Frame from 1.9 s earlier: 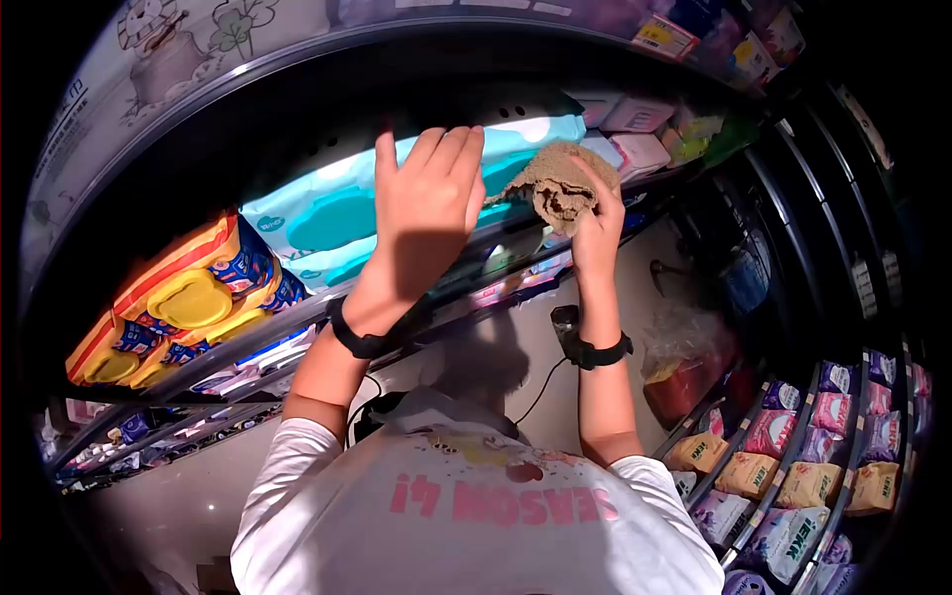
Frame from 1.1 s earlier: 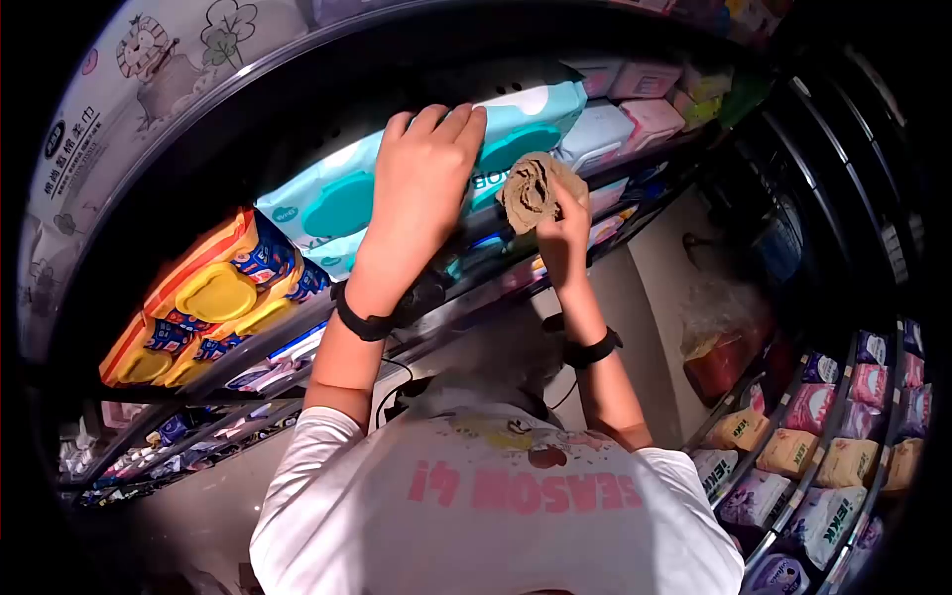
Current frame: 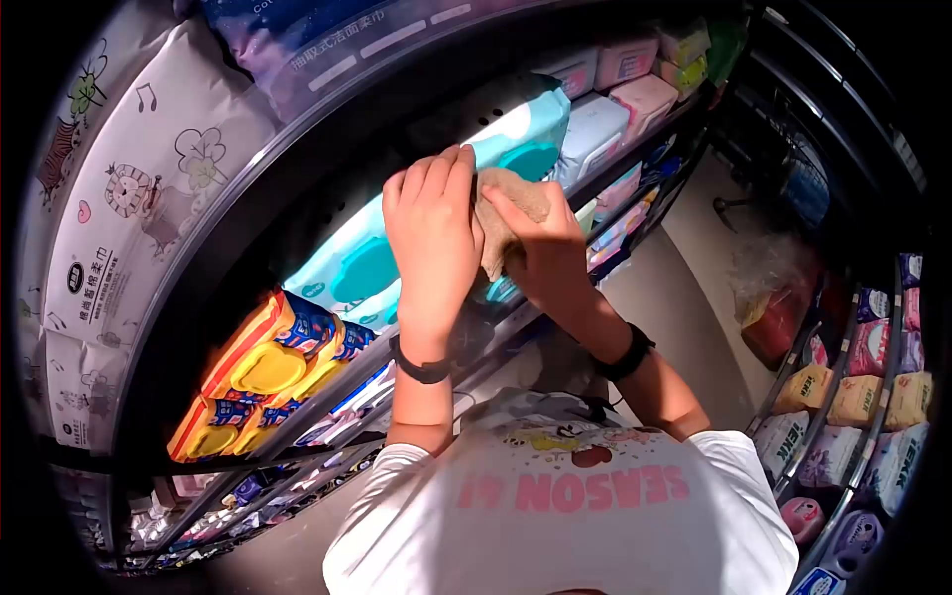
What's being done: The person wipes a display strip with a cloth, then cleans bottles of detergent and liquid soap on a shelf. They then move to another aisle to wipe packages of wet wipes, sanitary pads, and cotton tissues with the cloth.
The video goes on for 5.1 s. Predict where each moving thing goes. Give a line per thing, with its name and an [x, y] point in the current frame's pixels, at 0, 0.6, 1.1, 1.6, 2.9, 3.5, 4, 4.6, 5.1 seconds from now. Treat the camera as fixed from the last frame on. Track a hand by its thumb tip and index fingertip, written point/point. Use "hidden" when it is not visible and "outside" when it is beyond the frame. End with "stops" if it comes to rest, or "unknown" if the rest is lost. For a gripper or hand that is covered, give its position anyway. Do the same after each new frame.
tan cleaning cloth: [506, 216] [516, 237] [600, 226] [581, 187] [585, 192] [511, 228] [538, 132] [542, 164] [619, 135]
teal wet wipes pack: [518, 147] [518, 147] [518, 147] [518, 147] [525, 126] [515, 122] [505, 99] [507, 116] [528, 145]
left hand: [461, 185]/[470, 147] [469, 197]/[469, 150] [495, 198]/[491, 131] [505, 192]/[513, 140] [504, 118]/[478, 135] [471, 105]/[453, 130] [461, 131]/[450, 111] [449, 116]/[450, 125] [529, 180]/[508, 145]
right hand: [507, 238]/[488, 193] [522, 249]/[506, 207] [620, 214]/[601, 197] [601, 164]/[579, 157] [587, 202]/[579, 166] [532, 234]/[504, 194] [562, 151]/[535, 99] [567, 171]/[534, 128] [621, 146]/[627, 125]

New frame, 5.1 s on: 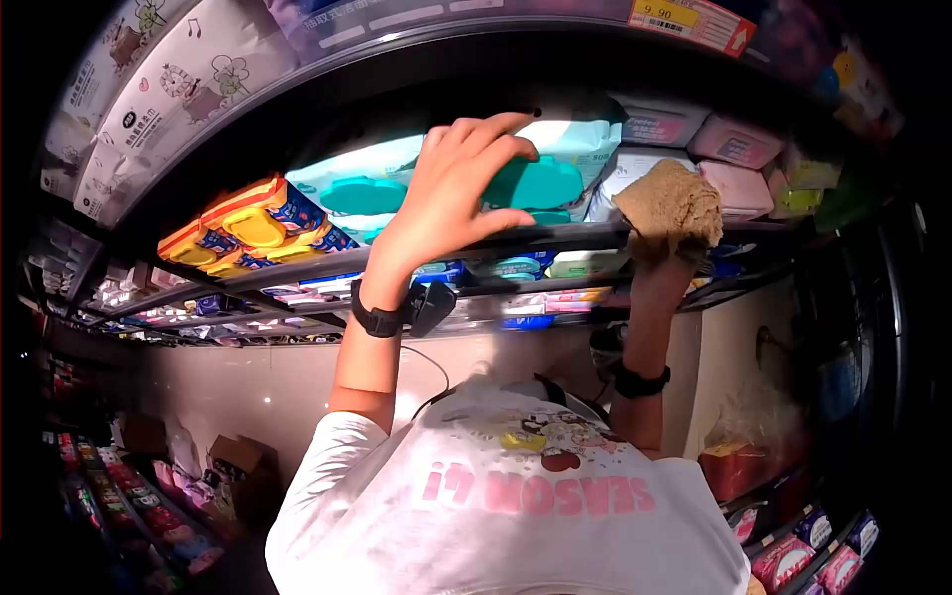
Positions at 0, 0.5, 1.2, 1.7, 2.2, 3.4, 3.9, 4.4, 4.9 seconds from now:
tan cleaning cloth: [669, 207] [549, 233] [637, 222] [701, 210] [638, 165] [624, 248] [652, 251] [608, 258] [589, 260]
left hand: [522, 196]/[517, 153] [519, 185]/[532, 130] [555, 187]/[553, 131] [642, 221]/[645, 181] [644, 219]/[636, 183] [621, 264]/[633, 229] [622, 265]/[639, 243] [589, 269]/[597, 238] [573, 262]/[578, 239]
right hand: [660, 218]/[688, 203] [557, 231]/[539, 200] [646, 235]/[653, 198] [692, 224]/[720, 192] [641, 172]/[642, 155] [608, 263]/[612, 234] [664, 253]/[663, 234] [619, 251]/[612, 229] [625, 257]/[617, 233]

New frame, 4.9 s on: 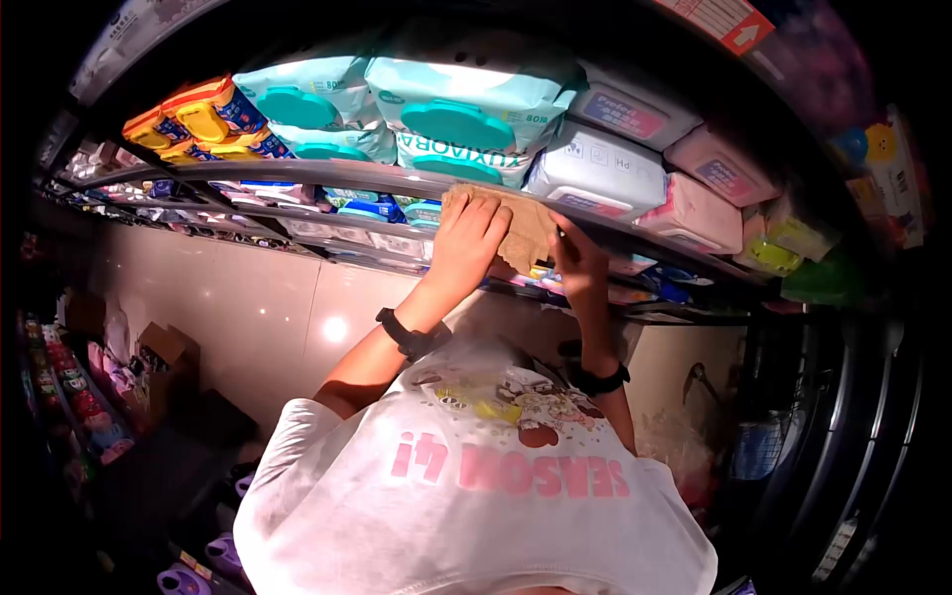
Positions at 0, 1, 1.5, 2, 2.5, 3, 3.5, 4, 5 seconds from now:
tan cleaning cloth: [513, 231] [416, 203] [320, 192] [253, 188] [197, 186] [138, 181] [123, 183] [111, 188] [90, 191]
left hand: [494, 227]/[506, 205] [405, 211]/[404, 189] [307, 198]/[307, 179] [241, 196]/[240, 177] [200, 195]/[197, 180] [139, 183]/[136, 174] [126, 187]/[121, 178] [114, 189]/[109, 181] [94, 192]/[91, 186]
right hand: [554, 240]/[554, 212] [436, 220]/[425, 193] [349, 197]/[329, 175] [275, 188]/[266, 167] [206, 183]/[201, 171] [148, 193]/[140, 179] [127, 192]/[122, 184] [115, 191]/[110, 185] [92, 193]/[88, 189]

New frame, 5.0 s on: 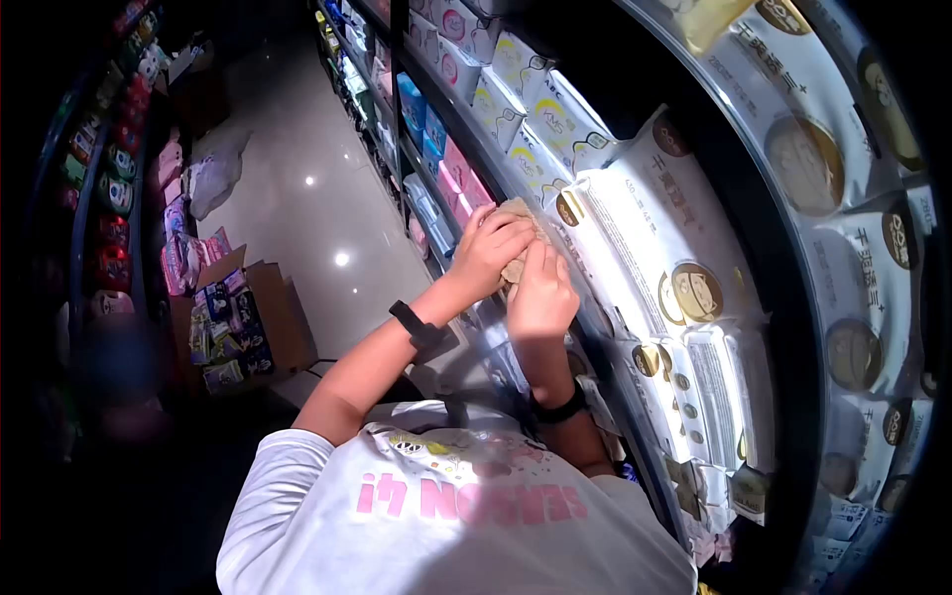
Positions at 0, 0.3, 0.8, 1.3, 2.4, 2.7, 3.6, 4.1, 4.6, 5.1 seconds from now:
tan cleaning cloth: [521, 242] [465, 158] [401, 76] [365, 30] outside outside outside outside stops
left hand: [520, 251]/[530, 231] [468, 169]/[479, 148] [402, 88]/[411, 66] [368, 33]/[373, 25] outside outside outside outside stops
right hand: [528, 271]/[534, 247] [471, 165]/[472, 158] [403, 85]/[407, 67] [364, 43]/[370, 28] outside outside outside outside stops

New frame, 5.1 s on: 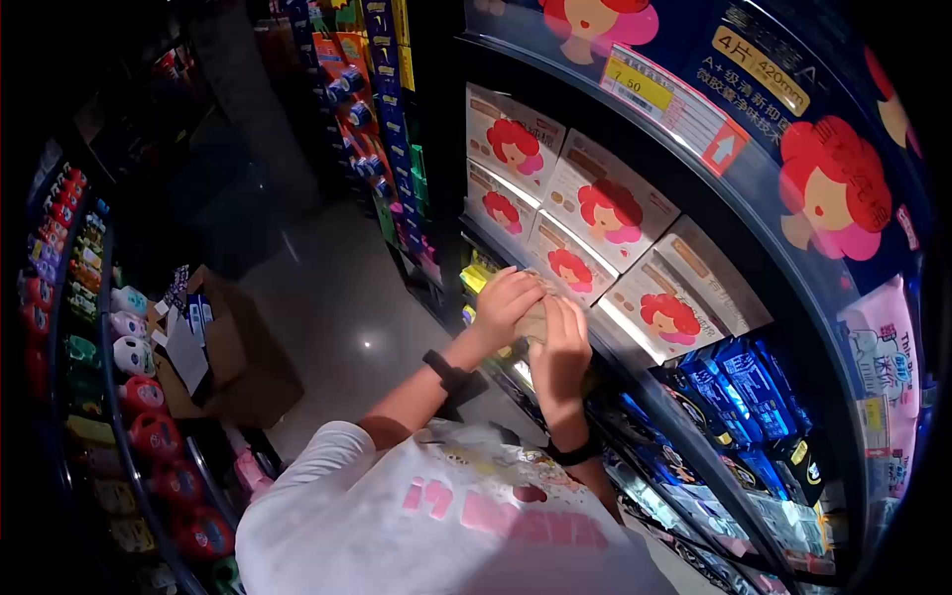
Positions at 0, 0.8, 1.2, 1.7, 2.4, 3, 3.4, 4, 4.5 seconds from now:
tan cleaning cloth: [537, 311] [515, 304] [532, 387] [590, 449] [632, 463] [630, 475] [634, 476] [575, 509] [573, 506]
dark blue cartoon sanitary pad pack: [625, 412] [625, 412] [625, 412] [625, 412] [633, 426] [629, 425] [628, 425] [593, 443] [609, 514]
left hand: [539, 305]/[540, 284] [513, 308]/[523, 289] [517, 381]/[541, 372] [598, 405]/[602, 392] [615, 394]/[605, 401] [593, 418]/[588, 416] [605, 398]/[608, 399] [570, 456]/[587, 422] [554, 511]/[581, 483]
right hand: [543, 325]/[546, 294] [516, 330]/[526, 296] [541, 400]/[552, 381] [607, 458]/[616, 444] [643, 465]/[682, 445] [637, 472]/[663, 454] [632, 473]/[672, 446] [590, 499]/[628, 469] [559, 532]/[584, 506]

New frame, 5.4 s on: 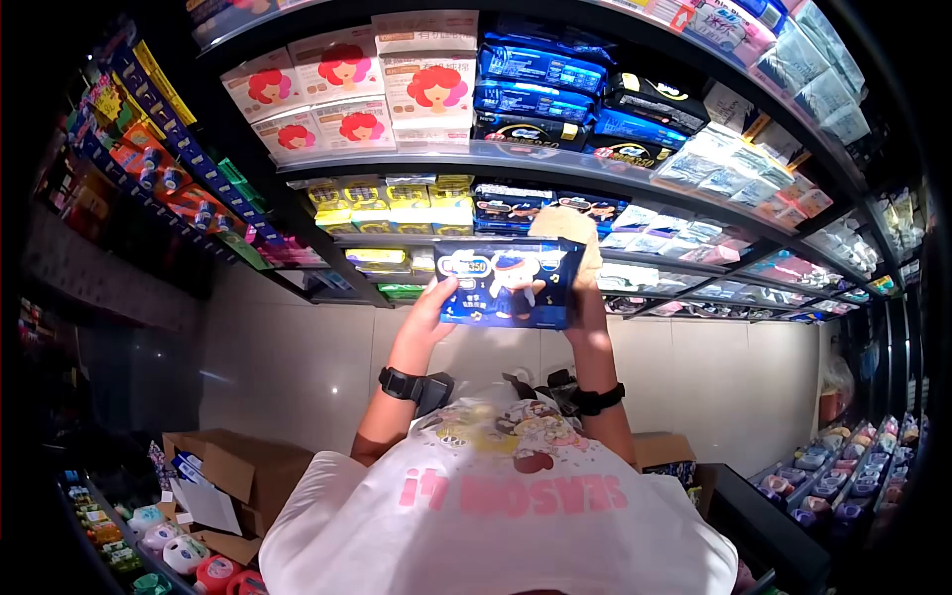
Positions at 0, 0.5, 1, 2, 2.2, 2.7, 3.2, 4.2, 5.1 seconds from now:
tan cleaning cloth: [570, 238] [504, 292] [475, 344] [463, 333] [492, 281] [553, 301] [555, 270] [551, 250] [535, 236]
dark blue cartoon sanitary pad pack: [506, 283] [464, 290] [477, 277] [459, 269] [459, 281] [517, 248] [524, 215] [518, 204] [515, 195]
left hand: [455, 270]/[467, 252] [444, 250]/[494, 247] [455, 272]/[481, 265] [434, 270]/[466, 262] [430, 257]/[457, 241] [486, 240]/[460, 234] [494, 210]/[491, 204] [503, 221]/[471, 175] [499, 198]/[474, 171]
right hand: [566, 268]/[557, 252] [532, 302]/[509, 265] [504, 334]/[470, 313] [494, 332]/[462, 310] [505, 305]/[489, 274] [535, 276]/[541, 256] [560, 214]/[539, 218] [559, 197]/[543, 200] [541, 193]/[538, 218]

